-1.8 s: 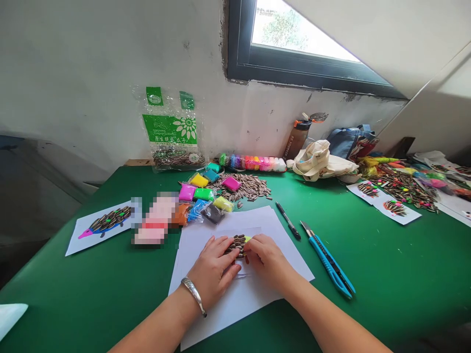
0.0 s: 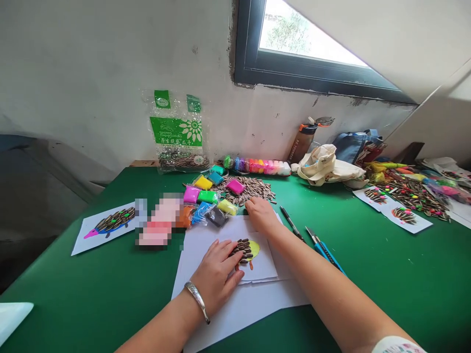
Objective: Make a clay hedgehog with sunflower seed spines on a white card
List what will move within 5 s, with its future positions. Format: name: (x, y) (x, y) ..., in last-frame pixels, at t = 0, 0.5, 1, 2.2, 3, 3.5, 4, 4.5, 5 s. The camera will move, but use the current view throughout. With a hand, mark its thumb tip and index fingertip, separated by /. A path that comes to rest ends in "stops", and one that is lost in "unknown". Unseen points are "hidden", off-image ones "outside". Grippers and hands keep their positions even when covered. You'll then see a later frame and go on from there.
striped sunflower seed: hidden (257, 250) (250, 256) stops
left hand: (239, 270)/(245, 255) (239, 268)/(247, 257) (239, 267)/(247, 258) (242, 271)/(249, 262) (237, 263)/(243, 251) (235, 260)/(243, 252) stops
right hand: (250, 207)/(247, 211) (266, 250)/(260, 251) (258, 258)/(252, 263) (259, 258)/(256, 266) (253, 262)/(255, 261) (252, 259)/(255, 260) (261, 206)/(255, 208) (257, 209)/(255, 211) (258, 214)/(254, 213)

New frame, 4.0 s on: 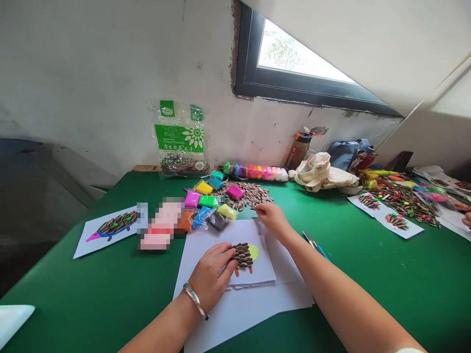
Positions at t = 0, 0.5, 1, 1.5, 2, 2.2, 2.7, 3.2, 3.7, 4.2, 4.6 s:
striped sunflower seed: hidden hidden (251, 217) (259, 225) (254, 242) (253, 245) stops
left hand: (233, 260)/(239, 251) (234, 259)/(240, 253) (233, 261)/(239, 255) (234, 260)/(239, 254) (237, 262)/(243, 250) (243, 265)/(247, 248) (248, 267)/(249, 246) stops
right hand: (260, 211)/(254, 213) (257, 214)/(254, 216) (257, 219)/(254, 218) (263, 227)/(256, 225) (260, 242)/(251, 241) (260, 244)/(253, 247) (259, 242)/(253, 245) (255, 244)/(253, 248) (259, 244)/(257, 249) (258, 244)/(256, 250) (263, 227)/(259, 232)

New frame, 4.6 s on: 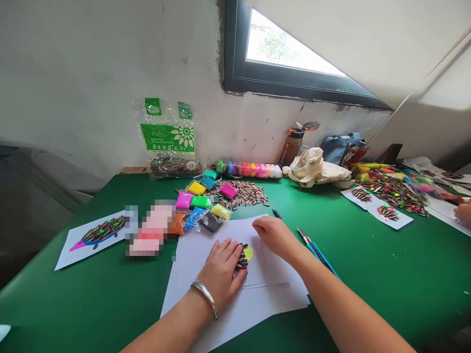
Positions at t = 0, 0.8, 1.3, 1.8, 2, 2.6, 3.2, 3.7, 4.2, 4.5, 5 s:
striped sunflower seed: hidden hidden hidden (254, 245) (248, 244) (246, 248) stops
right hand: (256, 226)/(253, 231) (249, 220)/(248, 222) (249, 211)/(246, 212) (257, 237)/(254, 237) (253, 243)/(249, 244) (254, 248)/(247, 251) (253, 249)/(247, 253) (254, 248)/(246, 244) (255, 238)/(250, 239) (269, 207)/(265, 210) (265, 207)/(262, 208)

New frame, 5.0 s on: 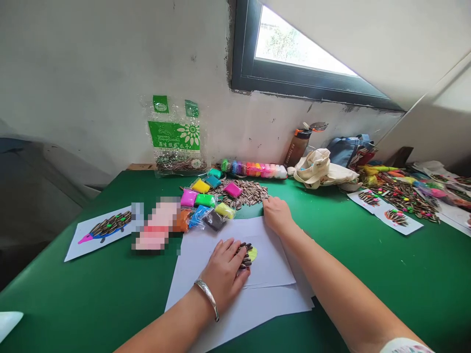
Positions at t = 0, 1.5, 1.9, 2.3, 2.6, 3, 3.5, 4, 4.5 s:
striped sunflower seed: (263, 201) (250, 252) (254, 250) (251, 252) (251, 252) (251, 252) (251, 252) hidden hidden
striped sunflower seed: hidden hidden hidden hidden hidden (261, 197) (259, 207) (254, 253) (253, 252)
right hand: (269, 207)/(266, 208) (256, 251)/(250, 255) (260, 251)/(254, 252) (259, 251)/(256, 259) (266, 232)/(261, 235) (263, 200)/(258, 200) (263, 210)/(257, 209) (262, 251)/(256, 253) (260, 252)/(257, 257)

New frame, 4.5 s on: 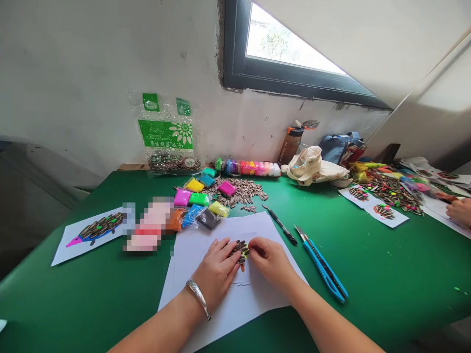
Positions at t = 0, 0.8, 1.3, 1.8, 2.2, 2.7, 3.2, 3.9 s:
striped sunflower seed: hidden hidden hidden hidden hidden (235, 205) (250, 251) (245, 254)
right hand: (253, 249)/(250, 254) (251, 252)/(248, 257) (254, 252)/(252, 259) (256, 219)/(252, 222) (243, 209)/(241, 211) (244, 211)/(240, 212) (256, 253)/(250, 255) (254, 256)/(246, 260)

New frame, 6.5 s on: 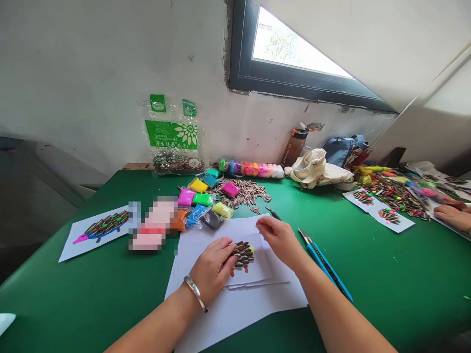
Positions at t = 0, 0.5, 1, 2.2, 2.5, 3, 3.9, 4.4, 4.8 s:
striped sunflower seed: (258, 227) (254, 244) (251, 246) (251, 246) (251, 247) (251, 247) hidden hidden hidden
right hand: (260, 226)/(255, 229) (259, 242)/(255, 246) (258, 243)/(254, 249) (258, 242)/(254, 247) (264, 218)/(259, 222) (252, 210)/(247, 212) (261, 244)/(255, 247) (259, 248)/(253, 254) (261, 249)/(257, 255)

